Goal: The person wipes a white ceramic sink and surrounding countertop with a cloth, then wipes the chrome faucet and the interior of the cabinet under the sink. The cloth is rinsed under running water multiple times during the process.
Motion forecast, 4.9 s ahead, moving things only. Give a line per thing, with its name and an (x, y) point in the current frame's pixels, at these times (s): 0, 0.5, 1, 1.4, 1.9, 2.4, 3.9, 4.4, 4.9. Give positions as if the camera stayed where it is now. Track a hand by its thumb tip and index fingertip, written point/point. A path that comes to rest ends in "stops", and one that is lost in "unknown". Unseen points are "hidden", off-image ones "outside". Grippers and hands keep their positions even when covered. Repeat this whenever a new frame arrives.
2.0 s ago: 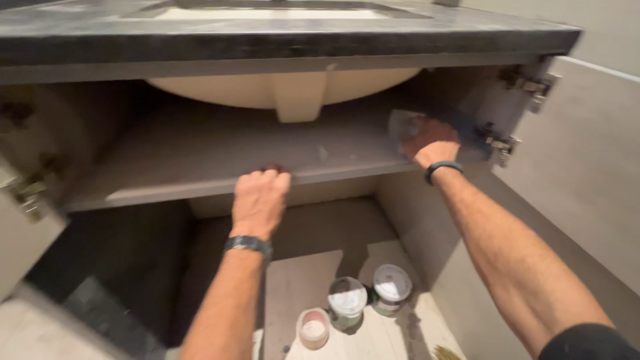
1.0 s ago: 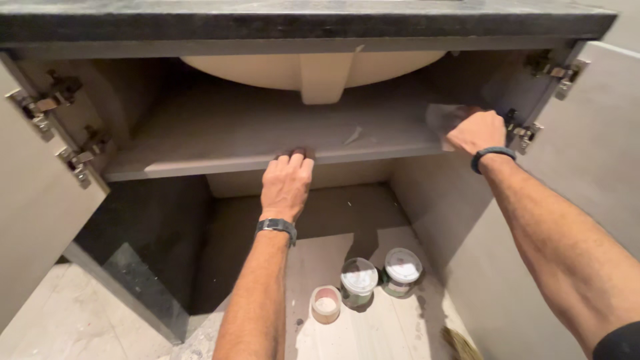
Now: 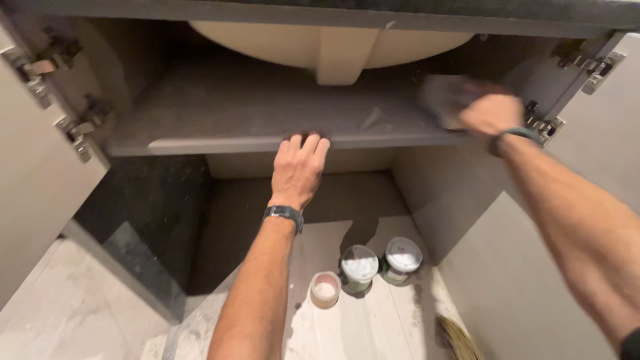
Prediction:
dirty off-white sponge cloth: (445, 100) (351, 104) (285, 103) (489, 106) (263, 108) (188, 92) (209, 105) (211, 114) (433, 107)
left hand: (316, 154)/(323, 146) (318, 147)/(324, 145) (318, 149)/(321, 149) (322, 155)/(329, 150) (323, 164)/(324, 155) (332, 158)/(328, 152) (330, 157)/(327, 146) (327, 151)/(325, 144) (317, 150)/(323, 147)
right hand: (454, 117)/(465, 108) (360, 109)/(363, 102) (307, 115)/(308, 107) (485, 112)/(497, 104) (270, 115)/(271, 94) (202, 106)/(192, 83) (218, 110)/(205, 92) (231, 115)/(217, 102) (442, 113)/(445, 106)

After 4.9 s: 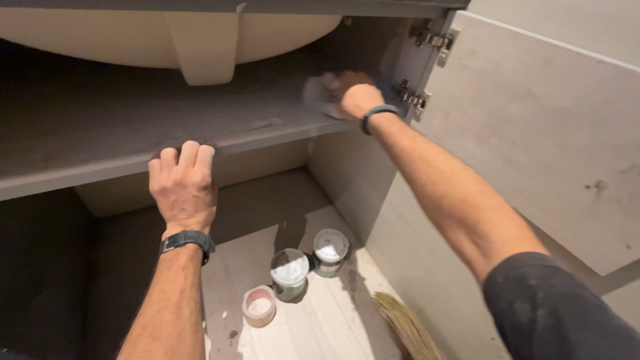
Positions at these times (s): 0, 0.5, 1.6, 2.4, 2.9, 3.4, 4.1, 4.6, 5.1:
dirty off-white sponge cloth: (323, 95) (393, 95) (434, 109) (480, 49) outside outside (472, 118) (385, 92) (167, 117)
left hand: (202, 158)/(208, 154) (199, 163)/(204, 169) (205, 181)/(205, 169) (219, 170)/(218, 160) unknown
right hand: (332, 100)/(333, 92) (409, 102)/(406, 101) (455, 113)/(431, 108) (526, 60)/(487, 56) outside outside/(584, 250) (514, 135)/(489, 127) (385, 95)/(380, 77) (190, 169)/(206, 158)

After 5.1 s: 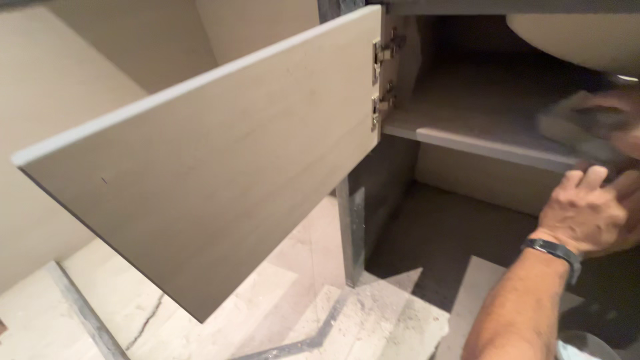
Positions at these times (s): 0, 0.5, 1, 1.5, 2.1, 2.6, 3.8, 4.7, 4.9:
dirty off-white sponge cloth: (578, 125) (410, 115) (354, 148) (134, 202) (287, 220) (399, 112) outside outside (520, 135)
right hand: (565, 183)/(589, 180) (420, 126)/(437, 99) (344, 177)/(375, 142) (220, 222)/(189, 183) (324, 226)/(305, 208) (429, 137)/(406, 112) outside outside (549, 143)/(544, 122)

